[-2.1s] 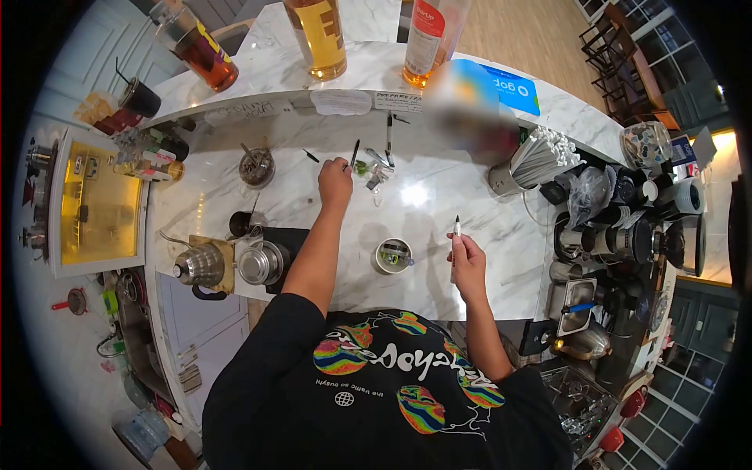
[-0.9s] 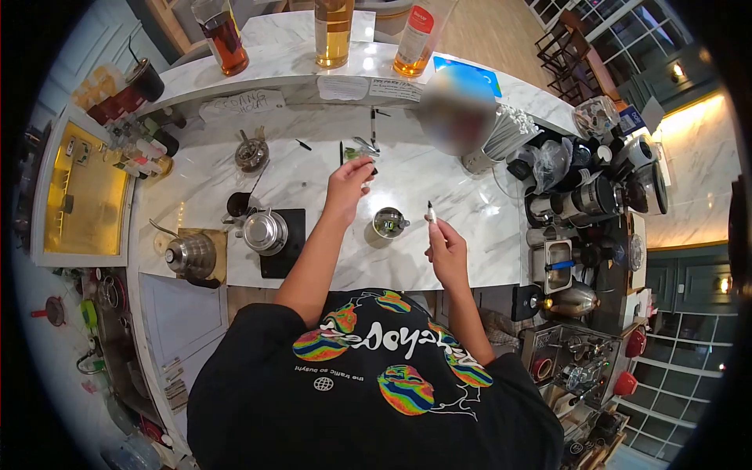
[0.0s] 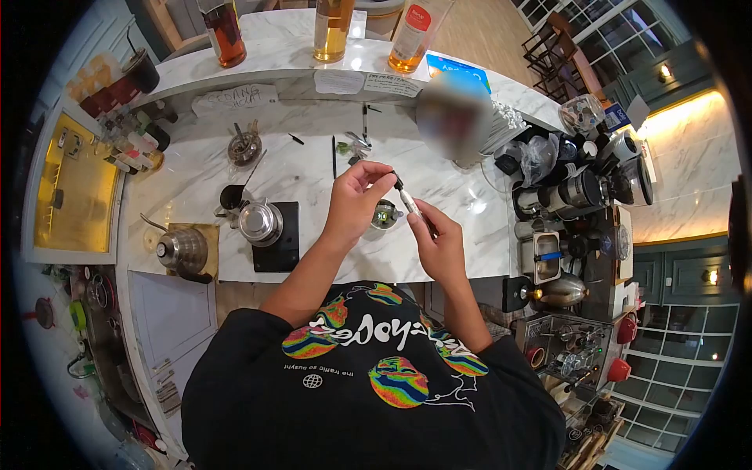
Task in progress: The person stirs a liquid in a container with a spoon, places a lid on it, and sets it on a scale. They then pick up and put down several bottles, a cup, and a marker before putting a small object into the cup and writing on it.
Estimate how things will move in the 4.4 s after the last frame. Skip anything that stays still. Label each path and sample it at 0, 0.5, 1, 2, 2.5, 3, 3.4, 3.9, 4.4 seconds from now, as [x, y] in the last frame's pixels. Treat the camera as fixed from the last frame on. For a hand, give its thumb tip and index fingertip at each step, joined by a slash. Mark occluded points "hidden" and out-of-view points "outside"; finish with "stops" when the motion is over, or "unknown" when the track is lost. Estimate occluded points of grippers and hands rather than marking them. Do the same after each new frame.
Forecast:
white marker: [412, 207] [425, 208] [448, 208] [459, 203] [450, 189] [456, 190] [456, 184] [442, 182] [426, 201]
black marker cap: [396, 180] [411, 182] [441, 188] [447, 179] [441, 164] [453, 172] [456, 164] [437, 165] [447, 184]
left hand: [393, 176]/[391, 169] [409, 184]/[403, 173] [438, 190]/[433, 179] [444, 180]/[441, 166] [441, 170]/[438, 156] [451, 160]/[454, 162] [452, 155]/[455, 154] [434, 155]/[436, 155] [371, 199]/[367, 193]
right hand: [410, 214]/[411, 200] [424, 213]/[423, 199] [452, 212]/[444, 202] [471, 213]/[467, 201] [463, 197]/[447, 199] [467, 197]/[453, 191] [469, 191]/[449, 194] [456, 187]/[438, 195] [426, 203]/[423, 199]

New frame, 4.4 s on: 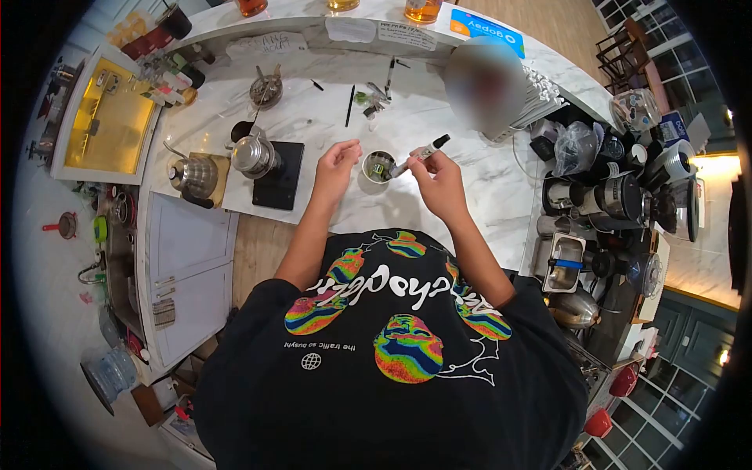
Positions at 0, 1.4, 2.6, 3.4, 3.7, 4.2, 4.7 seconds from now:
white marker: [417, 156] [387, 181] [385, 169] [379, 175] stops
black marker cap: [441, 141] [399, 183] [392, 168] [385, 179] stops
slim black pen: [350, 106] [350, 106] [350, 106] [362, 101] [372, 117] [397, 149] [416, 135]
left hand: [358, 145]/[359, 140] [341, 167]/[347, 163] [352, 134]/[344, 130] [363, 112]/[358, 118] [364, 140]/[360, 140] [376, 155]/[374, 154] [328, 91]/[325, 76]
right hand: [411, 157]/[412, 153] [373, 177]/[380, 171] [377, 172]/[392, 157] [403, 125]/[410, 121] [397, 121]/[402, 118] [400, 131]/[399, 136] [421, 118]/[419, 123]

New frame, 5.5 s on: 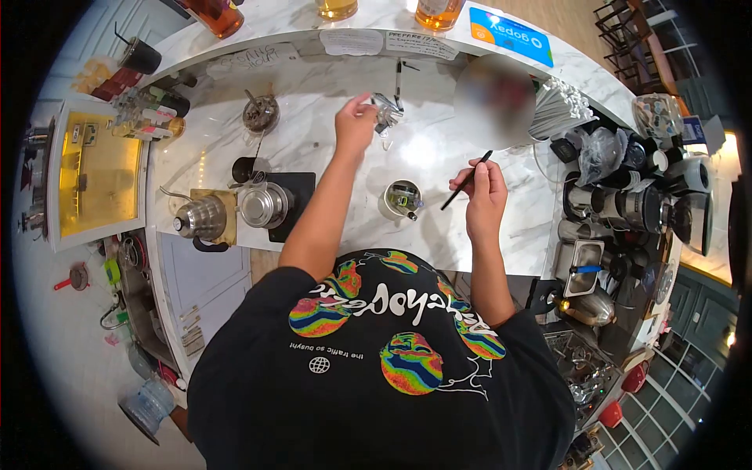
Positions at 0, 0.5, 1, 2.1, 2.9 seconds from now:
slim black pen: [466, 180] [401, 199] [384, 244] [437, 212] [408, 202]
black pen cap with clip: [372, 102] [360, 153] [357, 222] [426, 186] [412, 197]
left hand: [374, 105]/[370, 96] [360, 150]/[357, 133] [359, 209]/[358, 194] [358, 192]/[362, 178] [348, 211]/[350, 202]
right hand: [477, 161]/[467, 156] [404, 209]/[401, 194] [382, 234]/[383, 224] [429, 207]/[434, 198] [407, 198]/[411, 189]

